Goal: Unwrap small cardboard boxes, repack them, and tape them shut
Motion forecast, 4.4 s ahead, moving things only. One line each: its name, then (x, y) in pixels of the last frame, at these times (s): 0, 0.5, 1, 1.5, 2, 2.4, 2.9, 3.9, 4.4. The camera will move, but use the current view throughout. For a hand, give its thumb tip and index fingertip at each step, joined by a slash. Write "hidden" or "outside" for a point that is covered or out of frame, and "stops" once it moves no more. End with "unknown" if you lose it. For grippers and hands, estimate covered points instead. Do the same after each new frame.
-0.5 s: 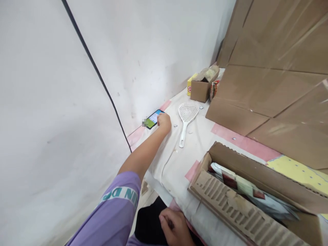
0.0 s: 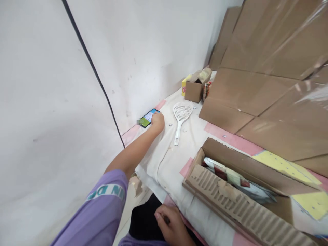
long cardboard box with torn corrugated flap: (241, 195) (243, 197) (217, 196) (202, 209) (200, 193) (200, 204) (204, 207) (217, 204) (219, 204)
left hand: (164, 119)/(161, 116) (206, 203)/(217, 189) (189, 178)/(204, 176) (197, 200)/(217, 188) (183, 166)/(195, 158) (169, 234)/(178, 229) (180, 234)/(184, 198) (200, 217)/(210, 192) outside/(241, 240)
right hand: (156, 214)/(156, 222) (271, 245)/outside outside outside (195, 241)/(198, 215) (199, 240)/(202, 209) (210, 221)/(215, 206) outside outside

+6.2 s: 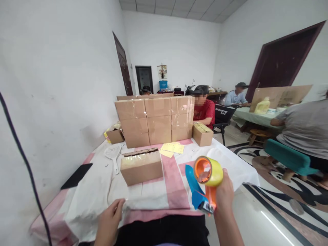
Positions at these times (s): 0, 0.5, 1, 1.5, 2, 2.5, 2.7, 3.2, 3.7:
long cardboard box with torn corrugated flap: (142, 167) (142, 167) (142, 167) (142, 162) (143, 163) (140, 167) (139, 168) (143, 165) (168, 143)
orange and blue tape dispenser: (205, 183) (182, 167) (182, 164) stops
strip of clear tape: (125, 203) (131, 178) (142, 169) (140, 154) (143, 154) hidden hidden hidden hidden
left hand: (128, 195)/(128, 200) (133, 178)/(133, 175) (138, 175)/(130, 168) (144, 166)/(142, 156) (139, 169)/(142, 162) (133, 179)/(136, 171) (133, 180)/(137, 169) (137, 179)/(146, 169) (146, 186)/(148, 177)
right hand: (214, 165)/(206, 167) (184, 153)/(184, 156) (149, 162)/(151, 167) (141, 150)/(144, 151) (153, 156)/(154, 147) (153, 187)/(154, 157) (153, 190)/(153, 160) (155, 186)/(157, 160) (175, 163)/(187, 148)

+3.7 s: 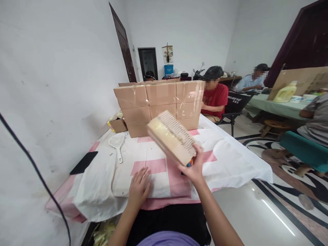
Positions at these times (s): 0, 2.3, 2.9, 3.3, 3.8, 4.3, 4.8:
long cardboard box with torn corrugated flap: (172, 139) hidden (203, 117) stops
small cardboard box with old tape: (118, 124) (113, 121) (136, 148) (145, 153) (148, 154) (144, 157) (143, 155)
yellow snack box: (110, 124) (102, 119) (129, 134) (143, 138) (143, 138) (144, 139) (148, 115)
left hand: (149, 181)/(151, 172) (100, 121)/(103, 123) (118, 136)/(123, 140) (128, 136)/(132, 137) (132, 165)/(137, 165) (139, 172)/(143, 157) (126, 148)/(133, 148)
right hand: (179, 161)/(194, 145) (114, 126)/(118, 120) (131, 171)/(126, 163) (153, 150)/(150, 146) (153, 147)/(150, 137) (153, 142)/(150, 135) (154, 124)/(158, 119)

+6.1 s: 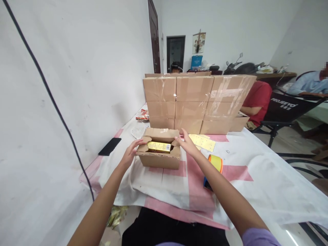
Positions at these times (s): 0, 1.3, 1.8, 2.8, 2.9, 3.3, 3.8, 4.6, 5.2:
orange and blue tape dispenser: (214, 171) (214, 171) (213, 175) (207, 182) (207, 183) (213, 199) (278, 185) (216, 166) (216, 166)
strip of clear tape: hidden hidden hidden hidden hidden hidden (162, 224) (161, 177) (163, 147)
left hand: (135, 149)/(143, 139) (150, 152)/(153, 141) (162, 154)/(165, 147) (197, 207)/(190, 216) (202, 212)/(193, 221) (207, 233)/(207, 239) (163, 215)/(164, 211) (161, 176)/(156, 162) (162, 157)/(165, 151)
right hand: (175, 137)/(179, 128) (183, 144)/(174, 141) (218, 169)/(218, 166) (220, 183)/(215, 190) (226, 183)/(217, 189) (243, 195)/(225, 194) (321, 196)/(288, 182) (163, 173)/(162, 176) (167, 143)/(167, 145)

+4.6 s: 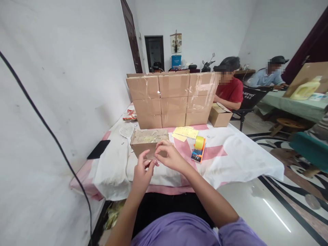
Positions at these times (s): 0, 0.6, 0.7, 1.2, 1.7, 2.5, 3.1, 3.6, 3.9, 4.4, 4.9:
small cardboard box with old tape: (150, 141) (150, 144) (150, 142) (150, 140) (158, 139) stops
strip of clear tape: (154, 160) (153, 138) (153, 137) (157, 136) hidden hidden hidden hidden hidden hidden hidden
small blue and white label sticker: hidden hidden hidden hidden hidden hidden hidden (170, 135) (187, 147) (182, 146) (176, 146)
left hand: (154, 159)/(148, 150) (153, 146)/(155, 141) (153, 146)/(155, 141) (155, 146)/(155, 139) (158, 143)/(158, 138) (134, 128)/(134, 128) (138, 116)/(137, 119) (165, 139)/(172, 139) (182, 147)/(186, 149) (159, 137)/(159, 131) (159, 138)/(160, 131)
right hand: (155, 155)/(155, 158) (156, 135)/(157, 136) (157, 135)/(158, 137) (163, 132)/(163, 131) (212, 132)/(213, 133) (207, 137)/(209, 140) (208, 136)/(208, 139) (216, 134)/(215, 138) (185, 146)/(186, 153) (183, 145)/(183, 150) (176, 145)/(177, 149)

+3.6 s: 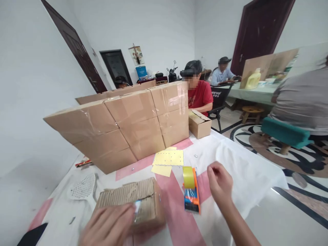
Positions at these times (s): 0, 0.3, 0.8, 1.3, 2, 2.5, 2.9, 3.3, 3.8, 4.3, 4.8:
small cardboard box with old tape: (131, 205) (131, 205) (126, 208) (127, 206) (129, 208) (129, 206) (129, 206) (129, 205) (121, 216) (161, 158) (213, 140)
small blue and white label sticker: (137, 207) (172, 225) (166, 202) (157, 201) (156, 201) (154, 202) (155, 200) (155, 200) (151, 212) hidden hidden
left hand: (128, 223)/(141, 214) (162, 239)/(171, 232) (125, 201)/(126, 185) (126, 203)/(128, 185) (127, 202)/(128, 184) (129, 200)/(130, 181) (128, 202)/(129, 183) (128, 200)/(129, 182) (91, 221)/(78, 212) unknown
right hand: (207, 169)/(207, 174) (168, 223)/(173, 236) (166, 199)/(169, 209) (157, 200)/(160, 207) (155, 200)/(159, 202) (154, 203)/(152, 203) (157, 203)/(153, 198) (156, 203)/(153, 198) (146, 245)/(157, 186) (186, 201)/(206, 159) (212, 158)/(236, 147)

